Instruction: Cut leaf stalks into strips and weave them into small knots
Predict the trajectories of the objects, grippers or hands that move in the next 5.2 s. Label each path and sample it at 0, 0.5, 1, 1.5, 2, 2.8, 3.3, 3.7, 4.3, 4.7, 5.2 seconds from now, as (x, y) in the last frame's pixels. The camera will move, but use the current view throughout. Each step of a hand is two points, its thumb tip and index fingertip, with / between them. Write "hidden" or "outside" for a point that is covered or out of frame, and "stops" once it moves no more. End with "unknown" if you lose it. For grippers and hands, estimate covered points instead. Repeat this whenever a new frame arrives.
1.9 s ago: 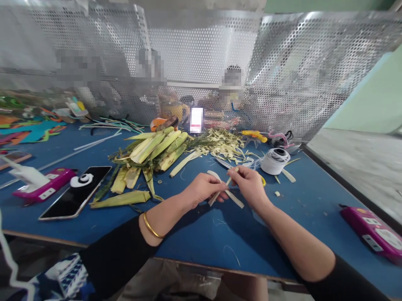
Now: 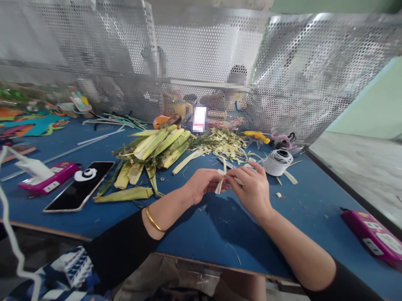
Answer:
left hand: (226, 179)/(229, 179) (228, 175)/(227, 175) (231, 178)/(231, 177) (230, 176)/(227, 174) (224, 172)/(221, 172) (228, 179)/(231, 181) (224, 173)/(222, 171) (226, 176)/(227, 173) (226, 178)/(226, 175) (227, 179)/(226, 177) (225, 179)/(227, 178)
right hand: (230, 174)/(226, 179) (227, 176)/(222, 177) (231, 172)/(230, 178) (226, 172)/(229, 179) (225, 179)/(218, 180) (229, 174)/(232, 180) (230, 170)/(230, 171) (230, 171)/(228, 172) (227, 177)/(229, 178) stops

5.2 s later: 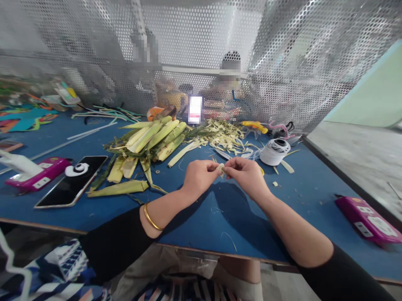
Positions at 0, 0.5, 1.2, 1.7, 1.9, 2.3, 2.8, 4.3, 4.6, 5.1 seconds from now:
small woven leaf-strip knot: (221, 168) (222, 169) (223, 175) (228, 178) (228, 180) (226, 177) (223, 173) (217, 163) stops
left hand: (221, 170)/(223, 169) (221, 172)/(223, 165) (221, 178)/(222, 169) (231, 185)/(232, 185) (234, 183)/(231, 186) (230, 178)/(228, 182) (229, 174)/(225, 178) (223, 163)/(219, 160) (226, 166)/(221, 167) (222, 168)/(218, 167)
right hand: (223, 168)/(225, 170) (225, 169)/(225, 168) (223, 169)/(224, 172) (228, 162)/(228, 168) (226, 163)/(227, 168) (226, 160)/(228, 169) (225, 165)/(226, 170) (221, 164)/(226, 164) (221, 167)/(221, 171) (228, 164)/(228, 169)

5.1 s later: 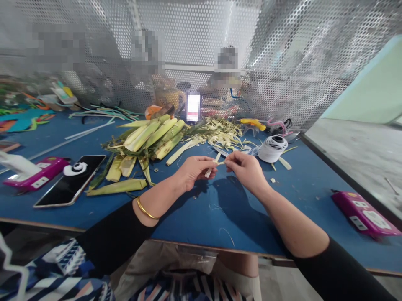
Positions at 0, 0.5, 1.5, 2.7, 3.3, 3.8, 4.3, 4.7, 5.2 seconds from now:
small woven leaf-strip knot: (215, 163) (222, 175) (221, 166) (219, 168) (213, 156) (212, 159) (212, 161) (210, 162) (215, 167)
left hand: (220, 165)/(216, 165) (228, 171)/(223, 175) (222, 167)/(219, 169) (225, 167)/(219, 176) (222, 162)/(220, 160) (217, 163)/(214, 158) (216, 159)/(216, 161) (215, 159)/(214, 165) (224, 168)/(219, 173)
right hand: (226, 161)/(226, 166) (219, 162)/(223, 167) (231, 153)/(231, 154) (221, 161)/(224, 167) (211, 170)/(216, 180) (212, 172)/(216, 183) (220, 163)/(218, 163) (218, 165)/(221, 176) (223, 157)/(223, 164)

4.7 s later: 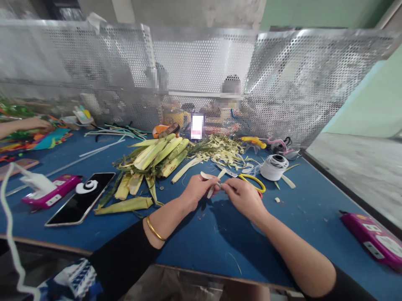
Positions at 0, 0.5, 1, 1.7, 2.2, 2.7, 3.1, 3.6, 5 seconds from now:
small woven leaf-strip knot: (215, 181) (222, 185) (215, 179) (224, 175) (206, 187) stops
long pale leaf strip: (288, 181) (288, 181) (288, 181) (288, 181) (288, 181) (287, 178) (302, 157) (216, 152) (203, 162)
left hand: (220, 178)/(219, 183) (229, 187)/(224, 191) (219, 178)/(216, 181) (221, 173)/(218, 184) (201, 163)/(197, 155) (221, 179)/(225, 181) (219, 178)/(222, 178) (228, 167)/(226, 172) (213, 161)/(211, 167)
right hand: (223, 184)/(226, 194) (227, 176)/(228, 182) (222, 189)/(223, 199) (229, 174)/(228, 180) (216, 191)/(217, 190) (287, 173)/(291, 176) (306, 167)/(299, 168) (226, 171)/(227, 170) (216, 181)/(219, 186)

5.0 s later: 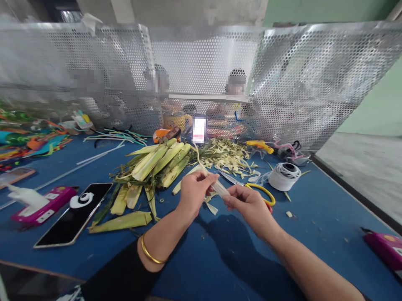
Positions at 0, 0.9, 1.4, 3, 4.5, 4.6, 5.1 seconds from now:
long pale leaf strip: (207, 174) (229, 187) (229, 189) (203, 165) (231, 201) (231, 205) (236, 174)
scissors with red and yellow handles: (246, 188) (246, 188) (246, 188) (235, 192) (241, 197) stops
left hand: (218, 173)/(216, 179) (236, 191)/(236, 180) (227, 189)/(224, 197) (201, 167)/(201, 174) (227, 195)/(225, 201) (228, 200)/(227, 205) (194, 157)/(193, 159)
right hand: (222, 196)/(225, 201) (228, 191)/(233, 198) (239, 180)/(236, 189) (228, 200)/(226, 186) (231, 194)/(230, 190) (230, 200)/(228, 199) (251, 187)/(246, 180)

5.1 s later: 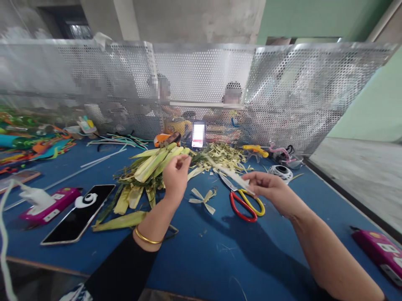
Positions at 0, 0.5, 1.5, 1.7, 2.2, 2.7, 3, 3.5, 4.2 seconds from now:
long pale leaf strip: (231, 175) (211, 171) (214, 170) (213, 170) (226, 165) (220, 169) (215, 169) (217, 166) (219, 172)
left hand: (193, 160)/(192, 161) (228, 187)/(224, 197) (230, 188)/(223, 195) (230, 189)/(224, 192) (230, 189)/(226, 191) (232, 192)/(226, 192) (228, 191)/(225, 191) (229, 192)/(225, 192) (229, 193)/(228, 194)
right hand: (244, 186)/(241, 181) (223, 191)/(225, 189) (227, 195)/(223, 197) (227, 193)/(225, 195) (227, 192)/(233, 189) (229, 191)/(233, 187) (230, 194)/(223, 192) (229, 193)/(222, 195) (230, 192)/(229, 196)

